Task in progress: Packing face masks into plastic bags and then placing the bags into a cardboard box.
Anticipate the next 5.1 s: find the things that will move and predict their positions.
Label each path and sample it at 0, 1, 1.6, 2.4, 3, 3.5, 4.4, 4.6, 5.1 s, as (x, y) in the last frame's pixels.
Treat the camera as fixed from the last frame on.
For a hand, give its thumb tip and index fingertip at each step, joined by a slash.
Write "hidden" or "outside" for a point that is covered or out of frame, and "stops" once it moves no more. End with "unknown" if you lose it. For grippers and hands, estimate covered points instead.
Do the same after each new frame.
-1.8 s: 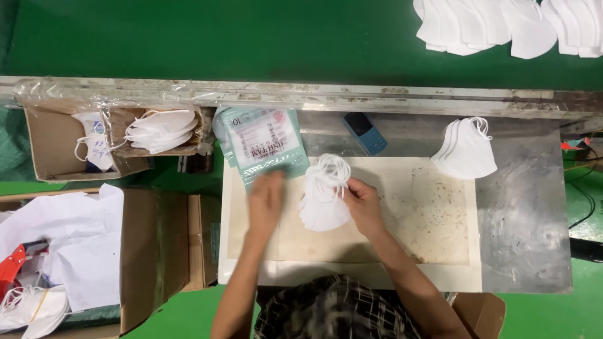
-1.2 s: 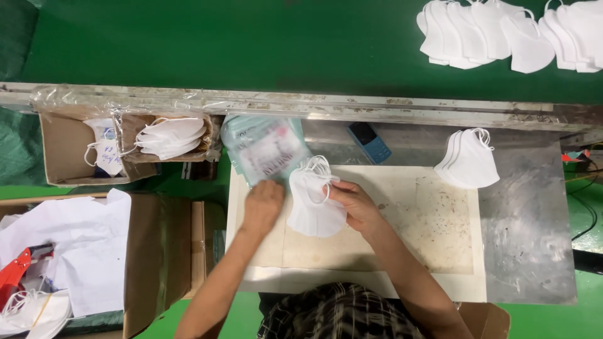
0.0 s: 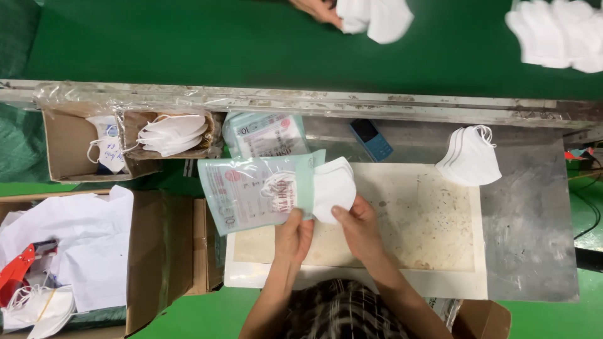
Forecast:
stack of white face masks: (320, 190) (314, 239) (320, 233) hidden hidden hidden hidden hidden hidden
green printed plastic bag: (259, 192) (316, 233) (317, 225) (322, 227) outside hidden hidden hidden hidden
stack of white face masks: (558, 36) (558, 36) (558, 36) (558, 36) (558, 36) (558, 36) (410, 189) (367, 213) (354, 202)
left hand: (301, 209)/(291, 187) (290, 220)/(291, 219) (314, 225)/(313, 218) (316, 230)/(316, 221) outside (348, 61)/(325, 45) (383, 224)/(386, 161) (347, 223)/(345, 179) (346, 223)/(341, 181)
right hand: (333, 215)/(338, 189) (344, 215)/(343, 211) (331, 223)/(333, 211) (338, 225)/(340, 212) (373, 207)/(373, 185) (494, 130)/(517, 103) (401, 204)/(412, 160) (373, 216)/(381, 173) (350, 218)/(367, 169)

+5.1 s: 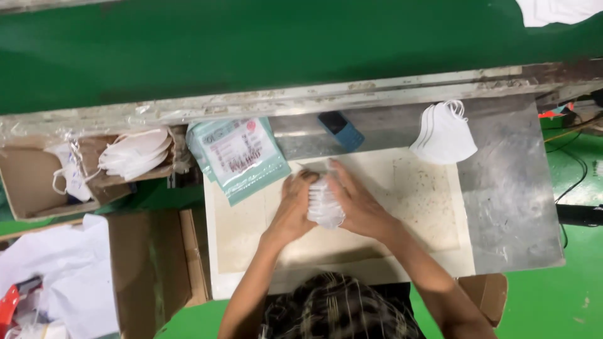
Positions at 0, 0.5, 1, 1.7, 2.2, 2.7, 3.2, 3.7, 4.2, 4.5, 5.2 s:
stack of white face masks: (325, 202) (326, 191) (298, 223) (306, 205) (314, 197) (302, 198) (317, 217) (283, 203) (289, 228) (306, 262) (291, 240)
green printed plastic bag: (245, 156) (245, 156) (245, 156) (245, 156) (251, 162) (250, 162) (281, 195) (225, 209) (277, 229) (308, 253) (292, 233)
left hand: (326, 220)/(314, 179) (316, 210)/(310, 200) (299, 283)/(296, 269) (313, 217)/(302, 195) (262, 203)/(262, 192) (264, 199)/(264, 193) (314, 228)/(313, 221) (280, 216)/(265, 197) (341, 296)/(346, 292) (307, 246)/(307, 238) (269, 228)/(266, 221)
right hand: (329, 215)/(339, 163) (338, 213)/(356, 159) (357, 179)/(337, 163) (321, 211)/(311, 200) (324, 188)/(319, 181) (316, 188)/(312, 180) (324, 205)/(318, 198) (331, 200)/(328, 164) (328, 213)/(321, 204) (321, 245)/(313, 246) (329, 208)/(330, 204)

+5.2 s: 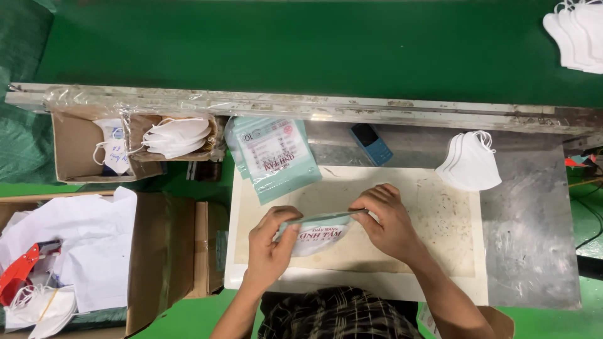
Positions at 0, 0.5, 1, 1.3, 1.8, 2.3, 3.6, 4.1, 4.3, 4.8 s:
stack of white face masks: (317, 238) (321, 238) (334, 243) (307, 218) hidden hidden hidden hidden hidden hidden
green printed plastic bag: (318, 232) (323, 231) (332, 238) (306, 211) hidden hidden hidden hidden hidden hidden
stack of white face masks: (576, 38) (576, 38) (576, 38) (576, 38) (576, 38) (505, 45) (353, 201) (353, 212) (343, 207) (318, 221)
left hand: (297, 224)/(295, 217) (302, 227)/(302, 222) (324, 232)/(328, 221) (262, 191)/(270, 195) (270, 91)/(281, 88) (480, 38)/(427, 32) (338, 236)/(326, 182) (356, 249)/(338, 198) (326, 235)/(323, 222) (310, 265)/(310, 244)
right hand: (354, 214)/(355, 210) (353, 216)/(351, 211) (342, 226)/(341, 225) (355, 212)/(361, 178) (425, 179)/(432, 152) (510, 79)/(517, 72) (355, 221)/(373, 177) (346, 225)/(362, 180) (361, 222)/(374, 173) (386, 192)/(370, 175)

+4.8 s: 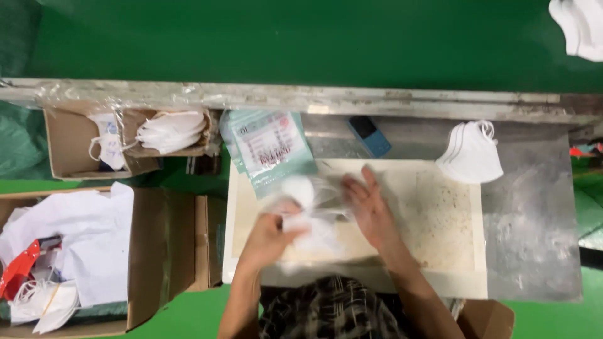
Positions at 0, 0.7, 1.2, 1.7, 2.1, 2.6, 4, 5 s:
stack of white face masks: (309, 221) (322, 208) (332, 199) (326, 200) (333, 197) (320, 213) (306, 219) (313, 238)
green printed plastic bag: (274, 151) (274, 151) (271, 150) (267, 150) (271, 158) (288, 174) (290, 221) (307, 240)
left hand: (303, 263)/(303, 242) (312, 215)/(313, 198) (274, 193)/(276, 179) (275, 183)/(277, 176) (280, 195)/(281, 189) (294, 206)/(289, 204) (345, 305)/(348, 290) (295, 228)/(294, 222)
right hand: (381, 188)/(364, 170) (338, 214)/(330, 199) (342, 190)/(339, 180) (337, 189)/(333, 182) (342, 187)/(336, 180) (325, 201)/(323, 193) (341, 215)/(340, 210) (352, 205)/(352, 202)

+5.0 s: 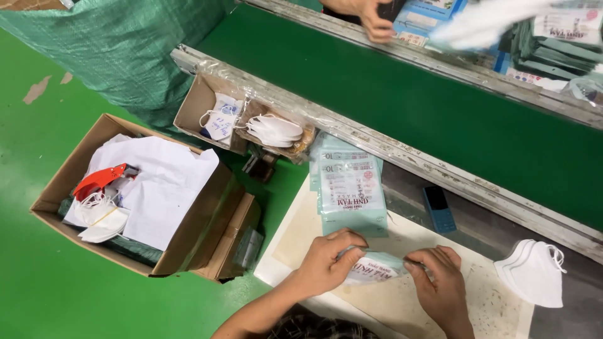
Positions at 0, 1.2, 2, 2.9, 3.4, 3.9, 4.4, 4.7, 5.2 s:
stack of white face masks: (369, 270) (377, 291) hidden hidden hidden hidden hidden hidden hidden
green printed plastic bag: (371, 266) (377, 287) hidden hidden hidden hidden hidden hidden hidden
stack of white face masks: outside outside outside (515, 299) (426, 283) (432, 284) (395, 290) (396, 274) (385, 277)
left hand: (362, 252)/(363, 247) (379, 270)/(381, 263) (433, 138)/(422, 126) (421, 302)/(451, 254) (388, 309)/(387, 254) (370, 292)/(370, 278) (339, 291)/(345, 281) (362, 285)/(359, 263) (367, 284)/(367, 263)
right hand: (409, 263)/(409, 260) (401, 277)/(403, 269) (557, 270)/(577, 254) (455, 301)/(475, 270) (384, 299)/(423, 266) (410, 296)/(443, 268) (440, 291)/(412, 268) (373, 295)/(378, 278) (381, 285)/(379, 271)

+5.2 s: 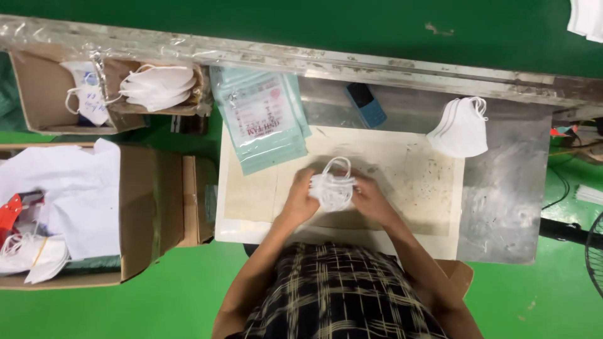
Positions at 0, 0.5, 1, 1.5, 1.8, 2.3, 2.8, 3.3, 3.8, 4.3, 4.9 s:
stack of white face masks: (333, 188) (332, 180) (308, 180) (332, 188) (327, 182) (302, 179) (320, 220) (307, 207) (316, 212) (328, 218) hidden
green printed plastic bag: (264, 122) (266, 136) (270, 142) (307, 148) (296, 143) (295, 177) (314, 213) (311, 199) (318, 202) (325, 210) hidden
left hand: (328, 193)/(320, 174) (281, 188)/(280, 164) (281, 186)/(282, 178) (324, 203)/(324, 197) (318, 194)/(313, 179) (327, 196)/(324, 181) (326, 212)/(320, 203) (292, 191)/(290, 184) (299, 191)/(302, 185) (314, 204)/(317, 194) outside
right hand: (340, 188)/(334, 176) (343, 176)/(340, 167) (320, 170)/(315, 167) (340, 177)/(337, 171) (348, 170)/(342, 159) (337, 184)/(334, 171) (337, 214)/(331, 212) (349, 189)/(347, 183) (348, 190)/(346, 184) (340, 201)/(347, 201) (352, 175)/(352, 156)

